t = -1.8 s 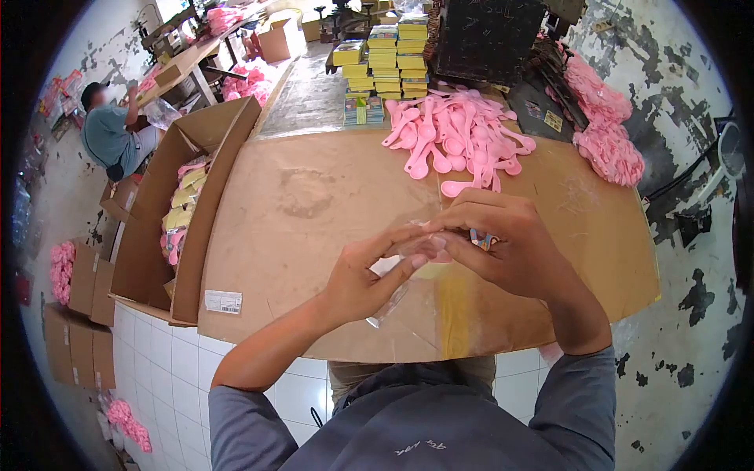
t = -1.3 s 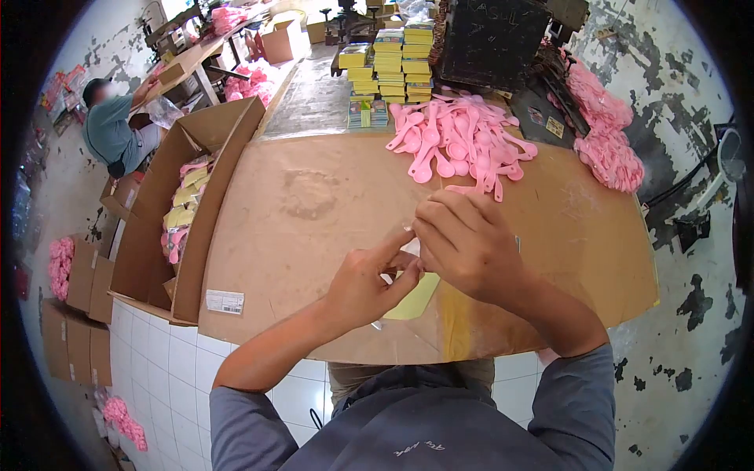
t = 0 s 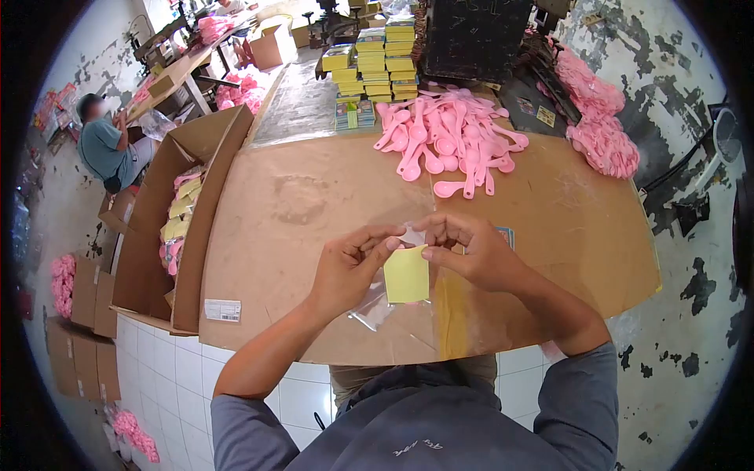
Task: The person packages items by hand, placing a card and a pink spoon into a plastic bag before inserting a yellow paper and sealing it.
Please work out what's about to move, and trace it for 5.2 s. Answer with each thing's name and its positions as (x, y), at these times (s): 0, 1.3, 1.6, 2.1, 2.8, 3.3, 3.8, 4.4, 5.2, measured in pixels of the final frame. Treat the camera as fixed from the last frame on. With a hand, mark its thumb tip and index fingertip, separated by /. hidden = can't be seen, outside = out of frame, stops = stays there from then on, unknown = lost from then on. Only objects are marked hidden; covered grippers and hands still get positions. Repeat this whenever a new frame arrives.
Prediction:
clear plastic bag: (408, 268) (418, 273) (416, 268) (346, 192) hidden hidden hidden hidden hidden
picture card with yellow back: (406, 276) (417, 273) (414, 268) (345, 192) hidden hidden hidden hidden hidden
pink plastic spoon: hidden (422, 287) (418, 283) (364, 205) hidden hidden hidden hidden hidden
clear plastic bag: hidden hidden hidden (388, 275) (394, 271) (391, 271) (390, 270) (392, 263) (403, 269)
picture card with yellow back: (497, 239) (497, 239) (497, 239) (497, 239) (491, 235) (434, 271) (432, 271) (452, 229) (403, 271)
left hand: (394, 244)/(402, 231) (397, 253)/(407, 243) (394, 249)/(404, 238) (330, 200)/(335, 192) (389, 249)/(382, 237) (385, 245)/(385, 235) (380, 240)/(382, 228) (406, 258)/(407, 232) (406, 259)/(410, 236)
right hand: (426, 255)/(416, 232) (440, 246)/(430, 242) (436, 267)/(419, 233) (474, 222)/(463, 196) (498, 229)/(497, 221) (443, 268)/(437, 259) (441, 271)/(437, 262) (461, 234)/(456, 210) (463, 190)/(455, 179)

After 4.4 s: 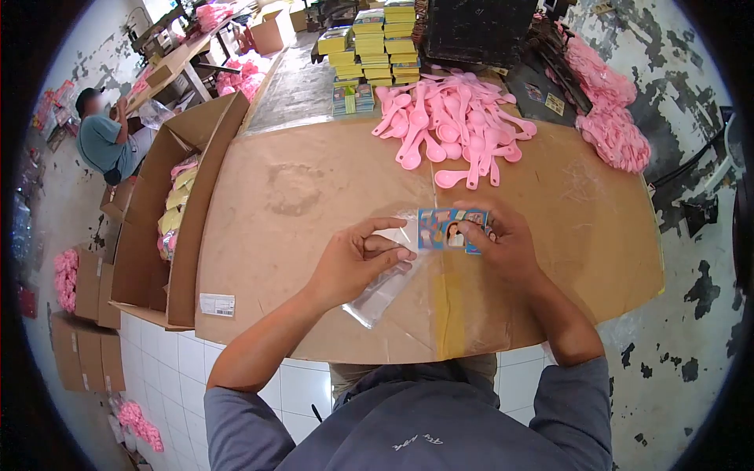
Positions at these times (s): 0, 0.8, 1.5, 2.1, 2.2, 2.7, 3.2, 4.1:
clear plastic bag: (386, 261) (397, 268) (390, 274) (403, 288) (397, 291) (382, 313) (407, 256) (406, 298)
picture card with yellow back: (451, 228) (396, 274) (389, 279) (397, 296) (390, 302) (374, 334) (409, 267) (403, 314)
pink plastic spoon: (457, 177) (457, 179) (436, 242) (415, 277) (408, 281) (384, 310) (426, 248) (400, 329)
left hand: (403, 255)/(404, 226) (403, 256)/(408, 230) (401, 255)/(406, 239) (413, 272)/(421, 253) (411, 271)/(422, 250) (395, 286)/(420, 262) (408, 278)/(410, 219) (405, 271)/(404, 235)
right hand: (462, 229)/(457, 203) (465, 181)/(457, 169) (444, 241)/(436, 233) (404, 200)/(377, 207) (415, 206)/(379, 209) (427, 282)/(408, 278) (452, 237)/(440, 227) (421, 240)/(420, 223)

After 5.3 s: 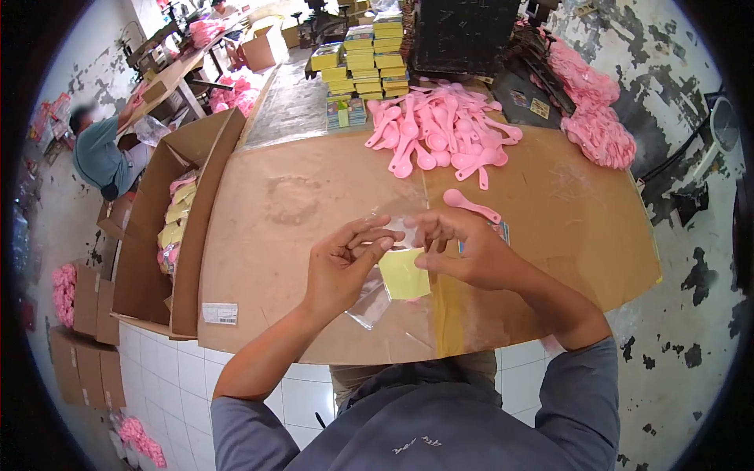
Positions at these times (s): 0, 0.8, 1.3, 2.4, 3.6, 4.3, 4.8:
clear plastic bag: (404, 266) (411, 265) (404, 271) (416, 267) (160, 194) hidden hidden
picture card with yellow back: (404, 274) (412, 274) (407, 281) (416, 267) (158, 196) hidden hidden
pink plastic spoon: (409, 285) (414, 281) (395, 261) (419, 283) (160, 173) hidden hidden
clear plastic bag: (373, 288) (373, 288) (373, 288) (373, 288) (373, 288) (390, 266) (388, 256)
picture card with yellow back: (472, 242) (472, 242) (472, 242) (472, 242) (472, 242) (485, 227) (484, 227)
left hand: (385, 240)/(387, 220) (387, 237)/(387, 222) (364, 221)/(371, 214) (384, 242)/(395, 236) (231, 177)/(241, 160) (372, 243)/(365, 233) (369, 236)/(369, 225)
right hand: (422, 262)/(409, 229) (425, 249)/(417, 241) (421, 255)/(414, 248) (444, 238)/(431, 238) (495, 218)/(492, 193) (493, 234)/(488, 208) (492, 229)/(491, 212)

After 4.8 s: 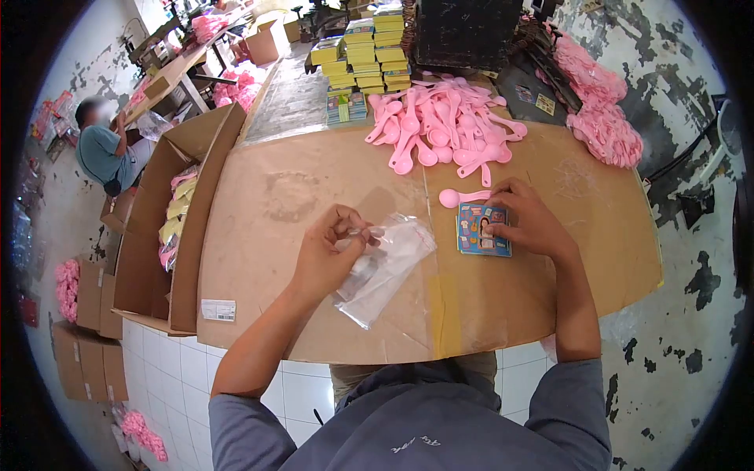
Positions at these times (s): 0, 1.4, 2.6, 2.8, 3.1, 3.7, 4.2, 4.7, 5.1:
clear plastic bag: (379, 259) (366, 268) (370, 276) (367, 297) (357, 312) (379, 328) (395, 323) (403, 282) (412, 276)
picture card with yellow back: (483, 228) (368, 270) (376, 285) (367, 306) (350, 332) (387, 330) (393, 337) (405, 290) (412, 284)
pink plastic spoon: (467, 197) (460, 198) (405, 256) (390, 294) (389, 304) hidden hidden hidden hidden
left hand: (366, 235)/(367, 223) (382, 243)/(387, 224) (395, 260)/(401, 245) (396, 270)/(406, 251) (392, 273)/(408, 243) (396, 258)/(406, 229) (408, 273)/(412, 233) (390, 248)/(397, 220) (392, 246)/(399, 226)
right hand: (494, 228)/(493, 210) (460, 203)/(454, 191) (422, 242)/(401, 207) (436, 250)/(384, 213) (422, 279)/(414, 277) (440, 212)/(436, 194) (433, 242)/(431, 227) (622, 214)/(618, 202) (573, 207)/(568, 179)

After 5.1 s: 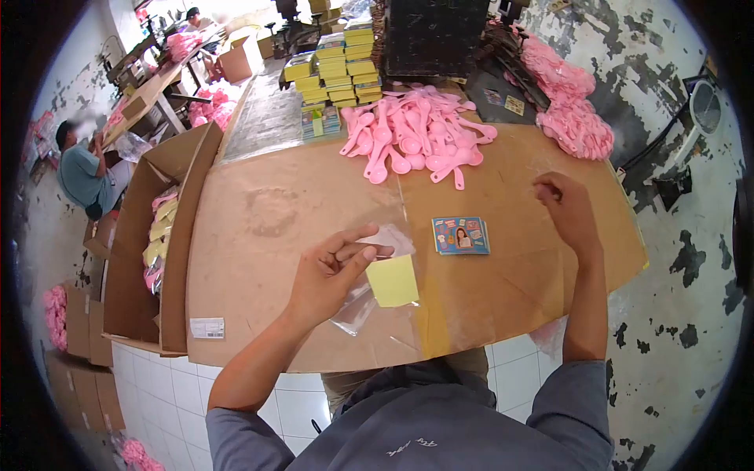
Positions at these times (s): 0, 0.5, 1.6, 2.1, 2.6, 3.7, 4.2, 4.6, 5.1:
clear plastic bag: (391, 272) (388, 268) (400, 272) (402, 276) (394, 254) hidden hidden hidden hidden
picture card with yellow back: (392, 281) (391, 277) (401, 277) (402, 276) (394, 254) hidden hidden hidden hidden
pink plastic spoon: hidden hidden hidden (402, 295) (377, 240) hidden hidden hidden hidden
clear plastic bag: (362, 294) (362, 294) (362, 294) (362, 294) (362, 294) (368, 274) (358, 256) (365, 262) (380, 264)
picture card with yellow back: (459, 235) (459, 235) (459, 235) (459, 235) (459, 235) (443, 237) (403, 263) (421, 228) (385, 262)
left hand: (372, 251)/(377, 232) (368, 253)/(379, 249) (371, 256)/(378, 244) (371, 253)/(378, 245) (376, 249)/(374, 222) (364, 256)/(357, 249) (341, 232)/(341, 219) (372, 254)/(367, 229) (380, 259)/(380, 234)
right hand: (546, 200)/(538, 175) (573, 166)/(572, 163) (419, 244)/(409, 239) (423, 249)/(412, 243) (417, 263)/(404, 237) (454, 233)/(453, 229) (420, 259)/(411, 245) (432, 225)/(427, 209) (412, 252)/(404, 238)

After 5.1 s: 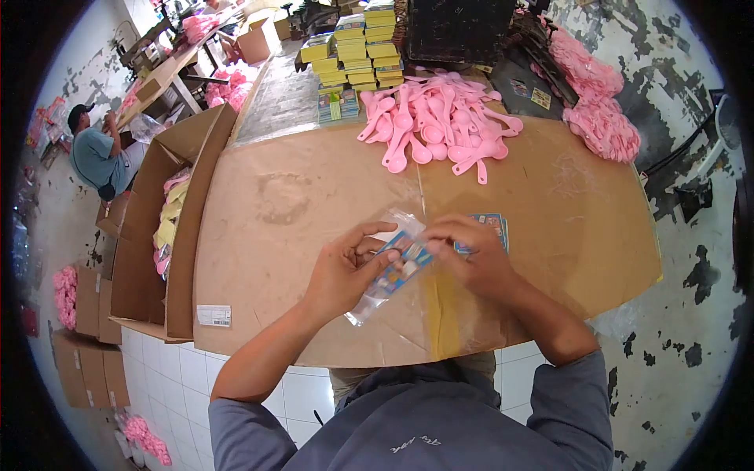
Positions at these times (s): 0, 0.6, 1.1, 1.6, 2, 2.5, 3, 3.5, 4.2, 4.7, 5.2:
clear plastic bag: (395, 261) (380, 265) (391, 279) (387, 287) (394, 272) (389, 288) (391, 292) (387, 286) (392, 277) stops
picture card with yellow back: (399, 260) (373, 273) (384, 290) (376, 306) (370, 300) (370, 319) (381, 311) (378, 304) (388, 296) (390, 292) (392, 291)
pink plastic spoon: hidden (466, 159) (417, 219) (384, 296) (407, 276) (381, 269) (390, 277) (378, 264) hidden hidden hidden
left hand: (395, 256)/(396, 229) (382, 246)/(385, 228) (396, 257)/(401, 244) (392, 260)/(404, 239) (402, 296)/(409, 240) (393, 265)/(395, 229) (400, 276)/(396, 233) (391, 260)/(389, 229) (381, 248)/(392, 247) (379, 245)/(389, 243) (380, 242)/(391, 239)
right hand: (429, 251)/(422, 236) (461, 169)/(452, 152) (429, 209)/(426, 174) (420, 251)/(406, 245) (435, 247)/(421, 236) (412, 244)/(403, 226) (423, 215)/(425, 199) (600, 193)/(604, 203) (600, 181)/(596, 156) (587, 182)/(573, 166) (618, 166)/(620, 156)

